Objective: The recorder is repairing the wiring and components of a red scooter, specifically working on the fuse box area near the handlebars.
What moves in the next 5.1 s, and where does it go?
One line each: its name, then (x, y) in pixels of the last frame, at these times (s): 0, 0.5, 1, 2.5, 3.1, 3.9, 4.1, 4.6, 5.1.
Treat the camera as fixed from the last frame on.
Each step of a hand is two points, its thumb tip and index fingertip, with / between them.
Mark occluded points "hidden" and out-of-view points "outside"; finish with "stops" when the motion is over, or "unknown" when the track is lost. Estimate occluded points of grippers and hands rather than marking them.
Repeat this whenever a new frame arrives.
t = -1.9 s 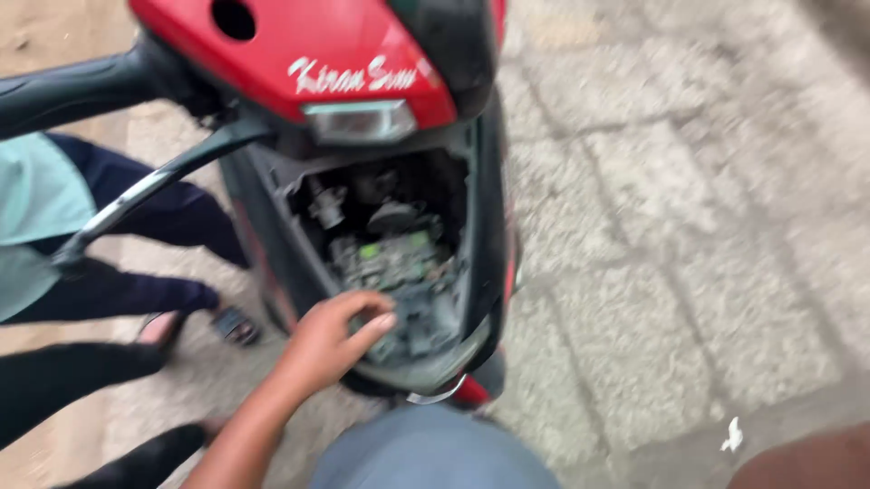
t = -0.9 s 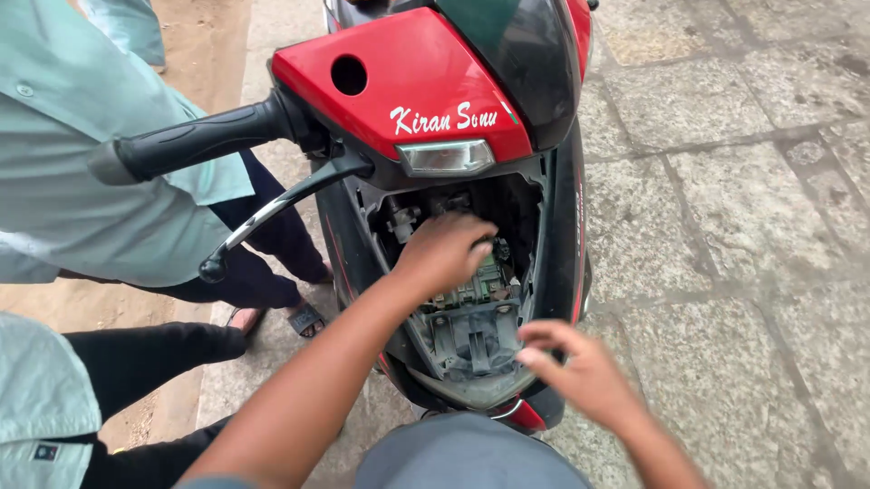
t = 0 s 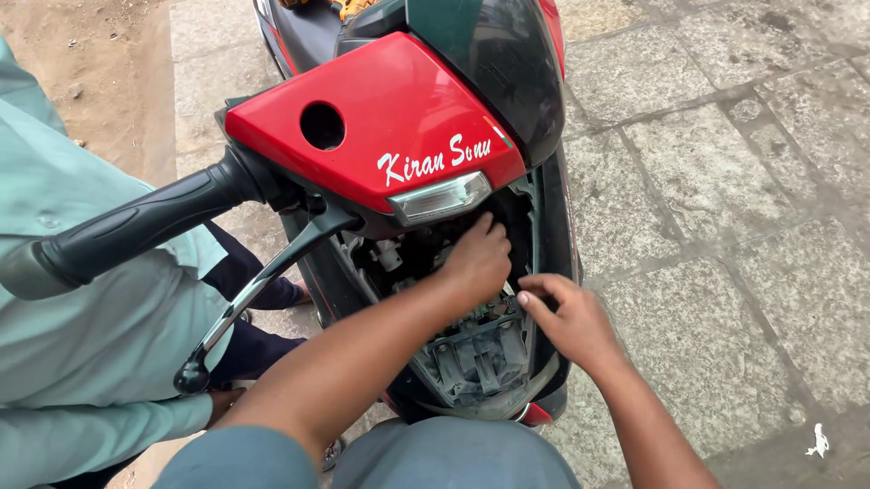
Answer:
left hand: (486, 281)/(486, 267) (458, 307)/(463, 281) (442, 301)/(468, 270) (442, 311)/(458, 273) (464, 319)/(492, 308) (397, 362)/(396, 326) (406, 344)/(404, 320) (446, 323)/(443, 326) (448, 317)/(446, 321)
right hand: (524, 298)/(525, 284) (521, 289)/(521, 281) (493, 274)/(495, 262) (482, 272)/(491, 273) (504, 312)/(500, 298) (479, 334)/(485, 313) stops

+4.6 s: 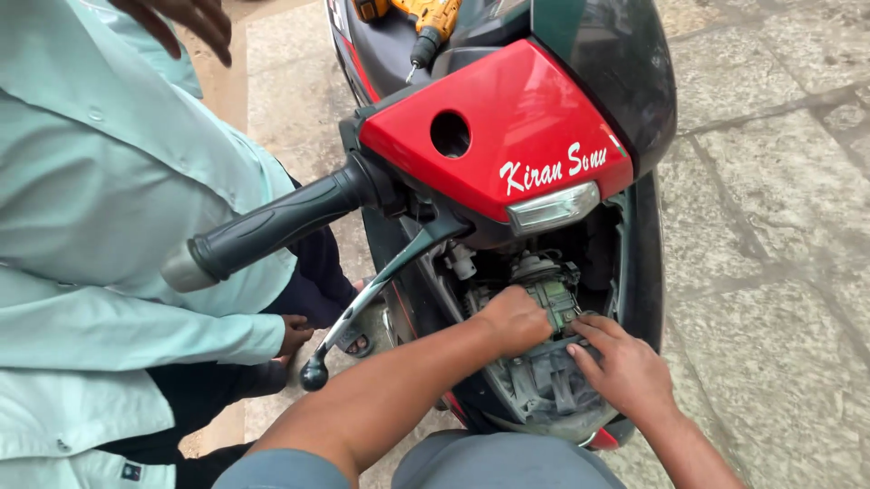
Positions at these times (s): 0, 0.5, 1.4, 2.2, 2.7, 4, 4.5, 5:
left hand: (528, 335)/(524, 338) (530, 330)/(527, 333) (504, 328)/(490, 325) (513, 318)/(495, 322) (511, 325)/(495, 328) (514, 328)/(498, 315) stops
right hand: (570, 350)/(571, 325) (572, 350)/(576, 326) (587, 383)/(556, 330) (627, 407)/(609, 375) (610, 316)/(600, 306) (581, 300)/(577, 280) (573, 298)/(572, 281) (571, 299)/(574, 279)

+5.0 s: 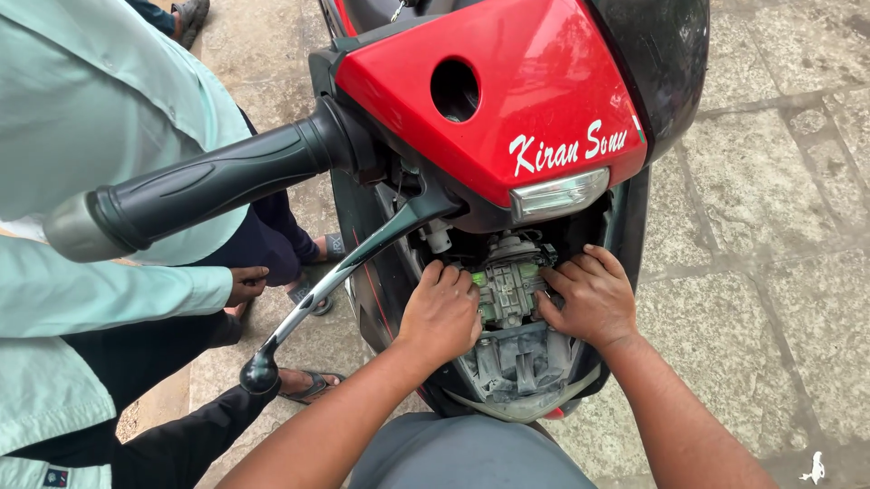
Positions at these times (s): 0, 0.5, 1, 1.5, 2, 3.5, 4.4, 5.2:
left hand: (476, 320)/(464, 307) (484, 383)/(498, 353) (485, 376)/(496, 353) (490, 380)/(494, 350) (486, 372)/(498, 349) (482, 376)/(497, 339) (485, 370)/(504, 331) (496, 356)/(504, 324)
right hand: (541, 292)/(546, 271) (538, 294)/(544, 276) (539, 293)/(547, 282) (538, 296)/(548, 292) (541, 299)/(551, 294) (536, 301)/(547, 295) (537, 302)/(546, 294) outside

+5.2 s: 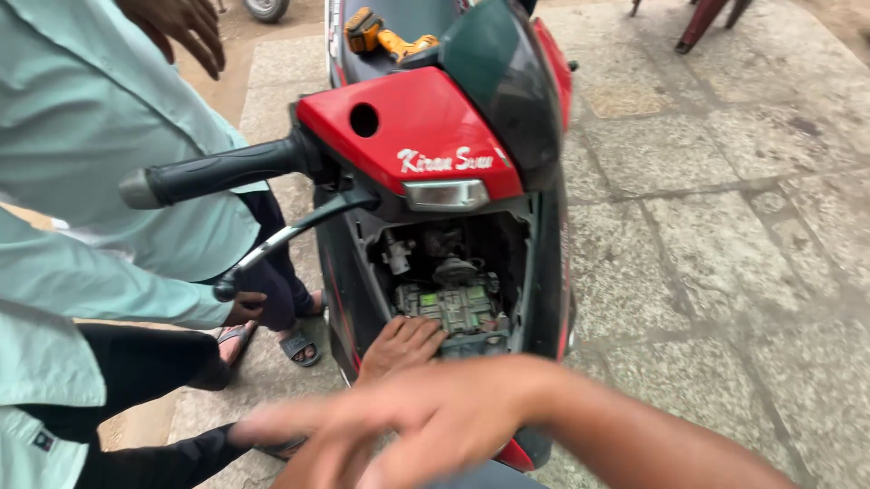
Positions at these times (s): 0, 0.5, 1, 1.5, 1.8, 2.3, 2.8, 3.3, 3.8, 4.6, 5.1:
left hand: (434, 361)/(441, 330) (430, 366)/(433, 339) (457, 336)/(451, 299) (497, 355)/(480, 290) (483, 354)/(471, 301) (495, 356)/(480, 307) (484, 348)/(466, 300) (479, 347)/(462, 299) (481, 346)/(463, 295) stops
right hand: (383, 464)/(308, 401) (508, 387)/(489, 332) (517, 318)/(523, 302) (508, 305)/(510, 296) (494, 287)/(494, 275) (509, 293)/(515, 292) (488, 286)/(497, 286) (486, 285)/(494, 286) (488, 287)/(493, 280) (488, 329)/(475, 300) (490, 367)/(480, 322)

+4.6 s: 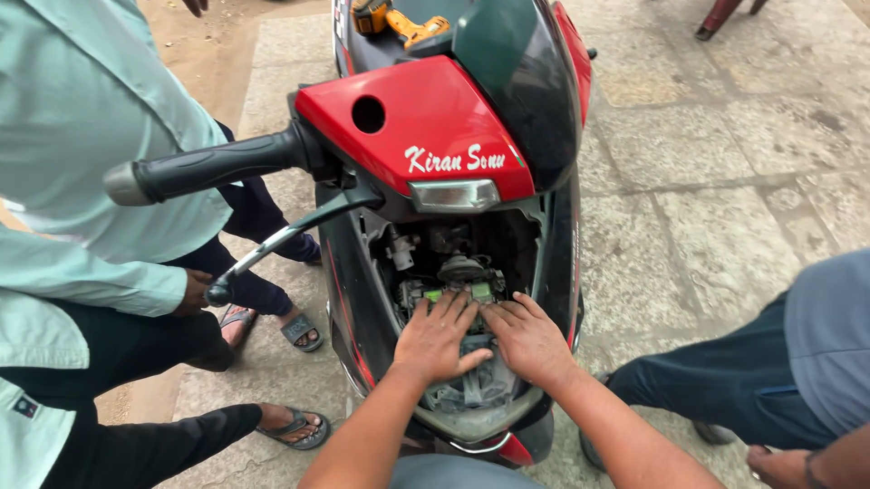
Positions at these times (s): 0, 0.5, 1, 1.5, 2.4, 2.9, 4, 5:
left hand: (488, 358)/(472, 300) (489, 356)/(471, 298) (489, 356)/(472, 302) (488, 353)/(470, 302) (510, 257)/(512, 256) (509, 269)/(508, 269) (489, 271)/(482, 269) (493, 291)/(491, 286)
right hand: (498, 337)/(486, 307) (499, 378)/(490, 331) (496, 375)/(489, 329) (494, 375)/(487, 328) (490, 379)/(481, 328) (491, 361)/(482, 321) (496, 337)/(495, 317) (779, 421)/(707, 374)

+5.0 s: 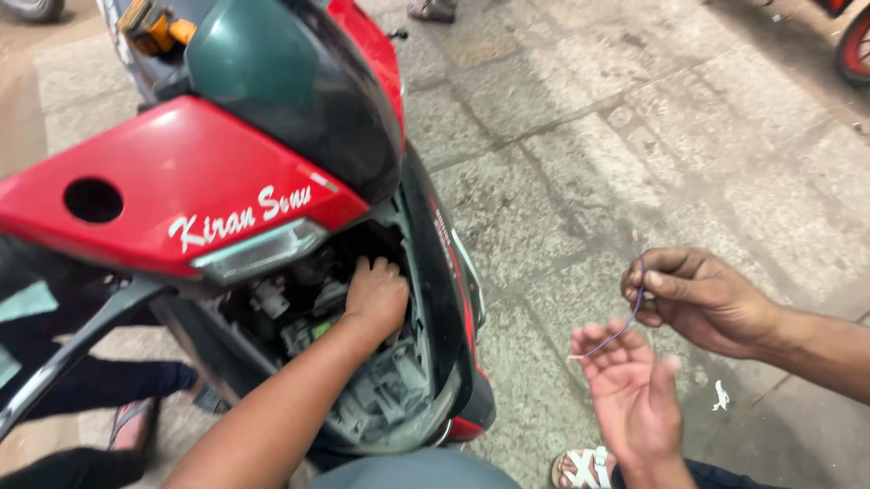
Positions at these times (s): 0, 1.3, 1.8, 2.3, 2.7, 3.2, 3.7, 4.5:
short purple wire: (627, 325) hidden hidden (451, 386) (410, 408) (304, 467) outside outside
left hand: (391, 299)/(389, 293) (342, 481)/(287, 426) unknown
right hand: (666, 361)/(599, 330) (554, 410)/(551, 413) (516, 367)/(518, 343) (460, 404)/(459, 406) (475, 436)/(482, 438) (381, 481)/(384, 470) outside outside

